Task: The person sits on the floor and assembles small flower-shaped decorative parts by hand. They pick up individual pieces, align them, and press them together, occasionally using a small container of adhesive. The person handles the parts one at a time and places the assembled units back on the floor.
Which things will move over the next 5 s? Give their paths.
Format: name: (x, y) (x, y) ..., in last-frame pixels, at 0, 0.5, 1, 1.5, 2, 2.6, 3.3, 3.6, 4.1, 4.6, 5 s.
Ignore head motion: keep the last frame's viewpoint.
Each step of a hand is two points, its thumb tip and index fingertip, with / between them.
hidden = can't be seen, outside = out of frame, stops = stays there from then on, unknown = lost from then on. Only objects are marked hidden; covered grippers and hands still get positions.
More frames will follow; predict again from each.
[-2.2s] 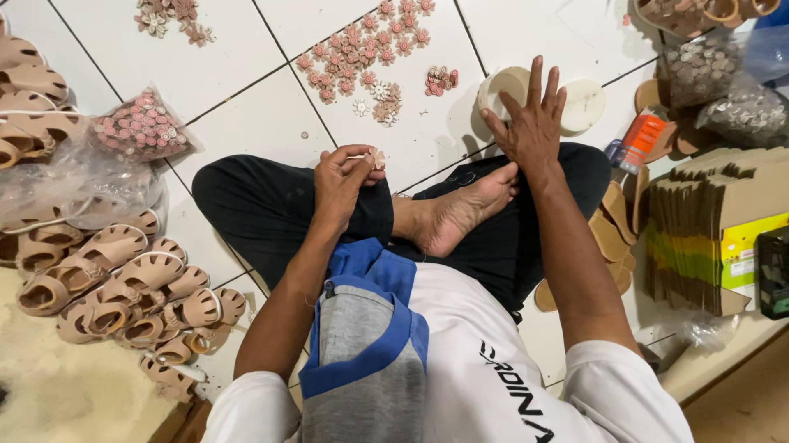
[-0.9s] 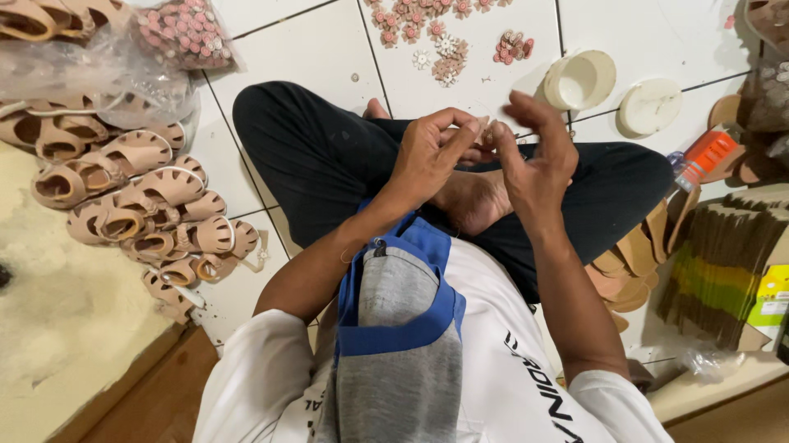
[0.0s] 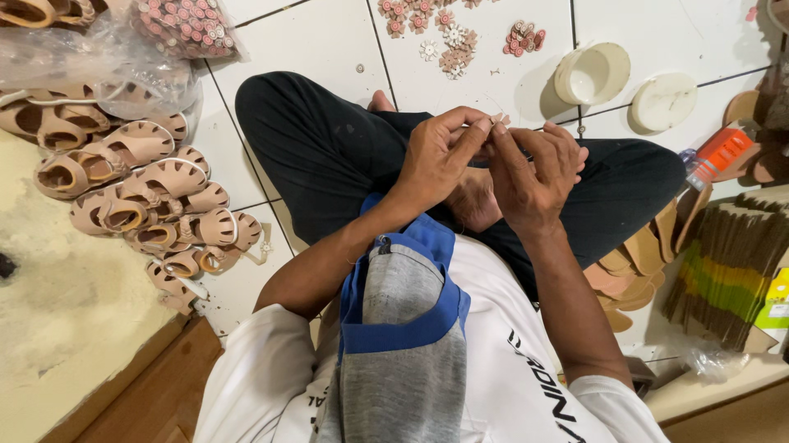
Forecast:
pale pink flower cutout: (499, 122) (488, 126) (445, 112) (434, 107) (435, 117) (467, 125) (473, 142) (470, 142) (477, 150) stops
small round pink flower center: hidden hidden hidden hidden (520, 27) (491, 128) (475, 144) (472, 145) (479, 147) stops
left hand: (485, 124)/(498, 128) (475, 119)/(486, 129) (430, 104)/(443, 115) (420, 99)/(433, 111) (421, 111)/(434, 122) (454, 120)/(467, 127) (459, 139)/(473, 144) (461, 140)/(474, 145) (463, 143)/(471, 148) (469, 150)/(471, 152) (474, 151)/(474, 150)
right hand: (494, 144)/(497, 126) (529, 141)/(559, 123) (514, 45)/(530, 14) (510, 24)/outside (522, 30)/(528, 5) (500, 129)/(535, 89) (481, 154)/(508, 124) (478, 155)/(502, 126) (494, 143)/(513, 110) (482, 149)/(504, 112) (495, 145)/(510, 110)

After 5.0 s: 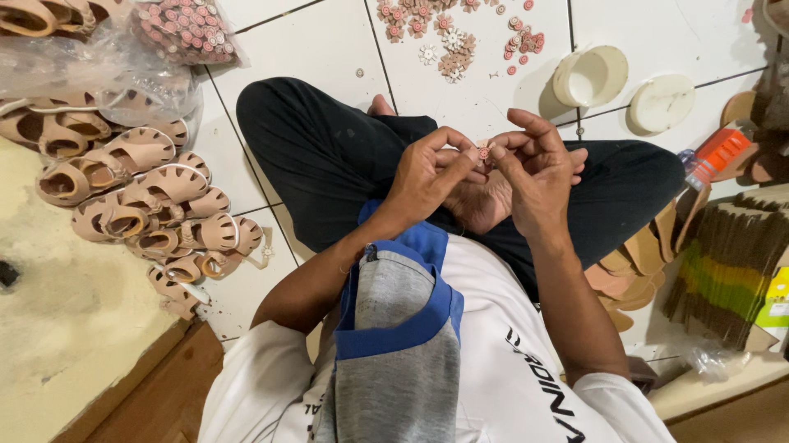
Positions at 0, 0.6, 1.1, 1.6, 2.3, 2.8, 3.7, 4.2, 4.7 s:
pale pink flower cutout: (482, 154) (482, 152) (477, 152) (480, 149) (480, 148) (483, 150) (484, 151) (472, 107) outside
small round pink flower center: (483, 153) (479, 151) (476, 150) (481, 149) hidden hidden (484, 150) (474, 107) hidden
left hand: (476, 155)/(475, 154) (483, 159)/(480, 162) (476, 152)/(475, 156) (478, 156)/(478, 158) (478, 156)/(478, 158) (482, 156)/(479, 157) (476, 155)/(474, 156) (472, 104)/(471, 105) outside
right hand: (496, 149)/(511, 114) (493, 155)/(512, 119) (516, 148)/(530, 119) (498, 151)/(515, 116) (491, 151)/(509, 116) (494, 152)/(512, 117) (491, 153)/(514, 116) (534, 142)/(554, 117) (522, 126)/(532, 103)

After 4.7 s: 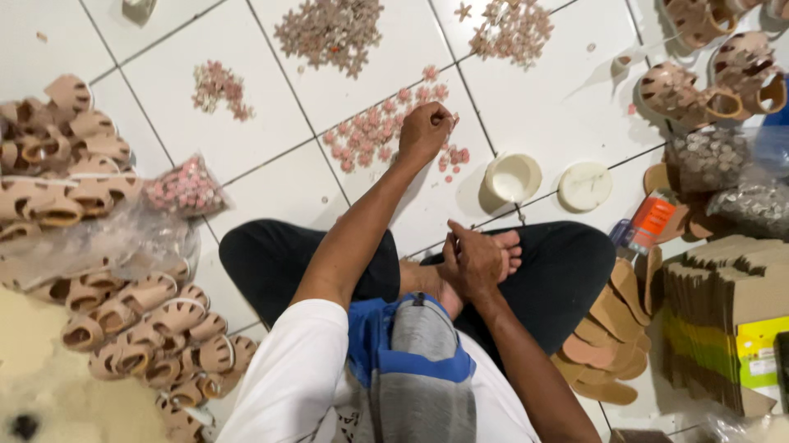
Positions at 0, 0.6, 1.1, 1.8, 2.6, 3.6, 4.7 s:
pale pink flower cutout: hidden hidden hidden (371, 195) (371, 229) (403, 259) (407, 259)
left hand: (455, 115)/(455, 119) (437, 89)/(432, 86) (373, 152)/(371, 161) (378, 192)/(369, 182) (366, 224)/(371, 220) (388, 258)/(403, 259) (396, 266)/(411, 264)
right hand: (449, 238)/(450, 221) (449, 228)/(452, 212) (451, 228)/(451, 214) (466, 228)/(473, 212) (493, 197)/(508, 184) (417, 276)/(411, 262) (417, 271)/(408, 264)

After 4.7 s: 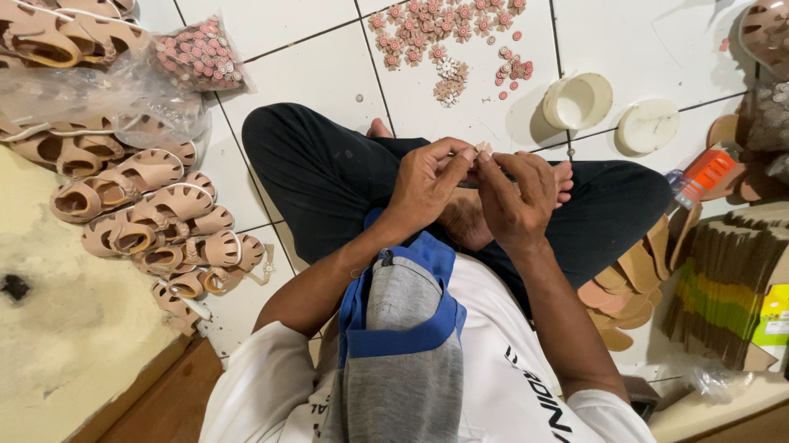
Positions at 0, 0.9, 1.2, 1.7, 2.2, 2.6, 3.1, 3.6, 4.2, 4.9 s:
pale pink flower cutout: (482, 150) (473, 157) (457, 155) (432, 142) (448, 146) (456, 156) (458, 157) (468, 156) (470, 166) (470, 168)
small round pink flower center: hidden hidden hidden (512, 78) (477, 142) (472, 158) (460, 155) (468, 155) (471, 163) (471, 166)
left hand: (470, 153)/(483, 157) (459, 153)/(470, 163) (443, 147)/(455, 158) (418, 134)/(432, 143) (434, 145)/(447, 151) (445, 154)/(455, 157) (450, 160)/(459, 159) (457, 160)/(468, 162) (468, 167)/(472, 167) (463, 165)/(464, 168)
right hand: (486, 168)/(484, 154) (504, 177)/(521, 160) (506, 100)/(528, 77) (497, 90)/(512, 61) (482, 142)/(508, 113) (480, 160)/(511, 137) (472, 161)/(499, 131) (475, 161)/(493, 127) (484, 161)/(499, 132) (477, 168)/(492, 135)

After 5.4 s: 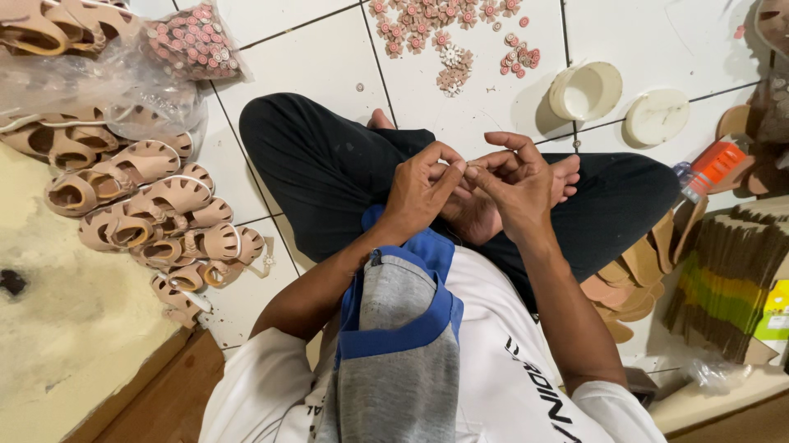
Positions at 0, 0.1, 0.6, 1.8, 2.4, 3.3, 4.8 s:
pale pink flower cutout: (466, 166) (467, 164) (407, 53) hidden hidden hidden hidden
pale pink flower cutout: hidden hidden hidden hidden hidden (485, 119) (447, 138)
left hand: (464, 163)/(463, 166) (462, 162)/(460, 165) (430, 44)/(432, 50) (459, 56)/(463, 36) (460, 57)/(463, 48) (477, 115)/(486, 123) (440, 131)/(445, 129)
right hand: (471, 169)/(488, 137) (470, 170)/(490, 129) (505, 148)/(515, 126) (512, 132)/(523, 110) (514, 133)/(522, 115) (499, 122)/(528, 86) (560, 114)/(580, 102)

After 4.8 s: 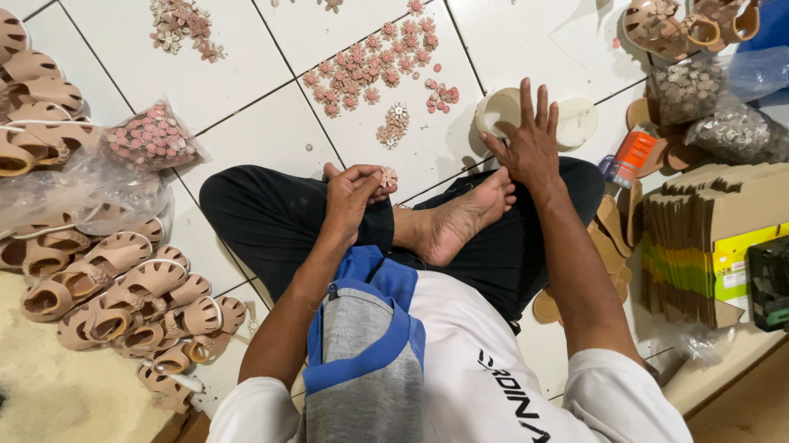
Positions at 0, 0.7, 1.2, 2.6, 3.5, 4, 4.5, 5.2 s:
pale pink flower cutout: (387, 177) (398, 175) (407, 183) (407, 179) (381, 185) (361, 178) (367, 153) (386, 172)
small round pink flower center: hidden hidden hidden hidden hidden hidden (401, 108) (389, 176)
left hand: (378, 173)/(384, 170) (387, 173)/(396, 170) (400, 182)/(411, 183) (397, 180)/(409, 181) (368, 181)/(382, 186) (347, 175)/(361, 181) (351, 152)/(366, 154) (374, 177)/(389, 175)
right hand: (482, 137)/(497, 124) (483, 149)/(490, 140) (413, 178)/(424, 150) (411, 195)/(410, 182) (426, 124)/(436, 95) (423, 64)/(428, 31) (406, 111)/(422, 84) (397, 180)/(413, 149)

